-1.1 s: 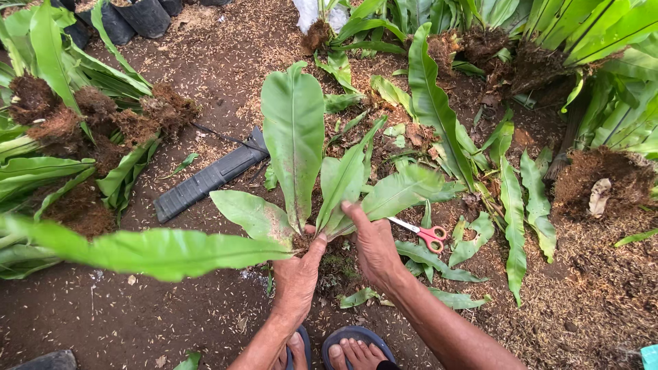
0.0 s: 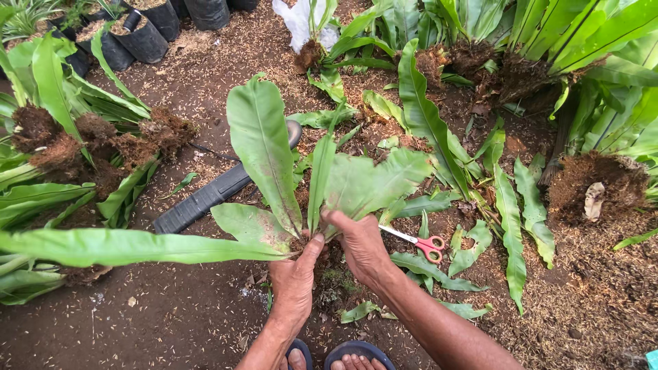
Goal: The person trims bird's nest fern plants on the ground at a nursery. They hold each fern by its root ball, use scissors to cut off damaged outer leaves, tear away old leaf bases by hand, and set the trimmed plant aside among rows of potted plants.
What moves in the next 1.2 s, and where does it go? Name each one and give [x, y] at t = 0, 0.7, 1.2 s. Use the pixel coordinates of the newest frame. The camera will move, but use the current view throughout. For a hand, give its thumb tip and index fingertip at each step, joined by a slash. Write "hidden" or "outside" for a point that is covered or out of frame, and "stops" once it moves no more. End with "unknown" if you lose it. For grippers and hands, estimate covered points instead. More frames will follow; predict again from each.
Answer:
left hand: [320, 240]/[310, 225] [319, 242]/[310, 233] [321, 246]/[313, 239]

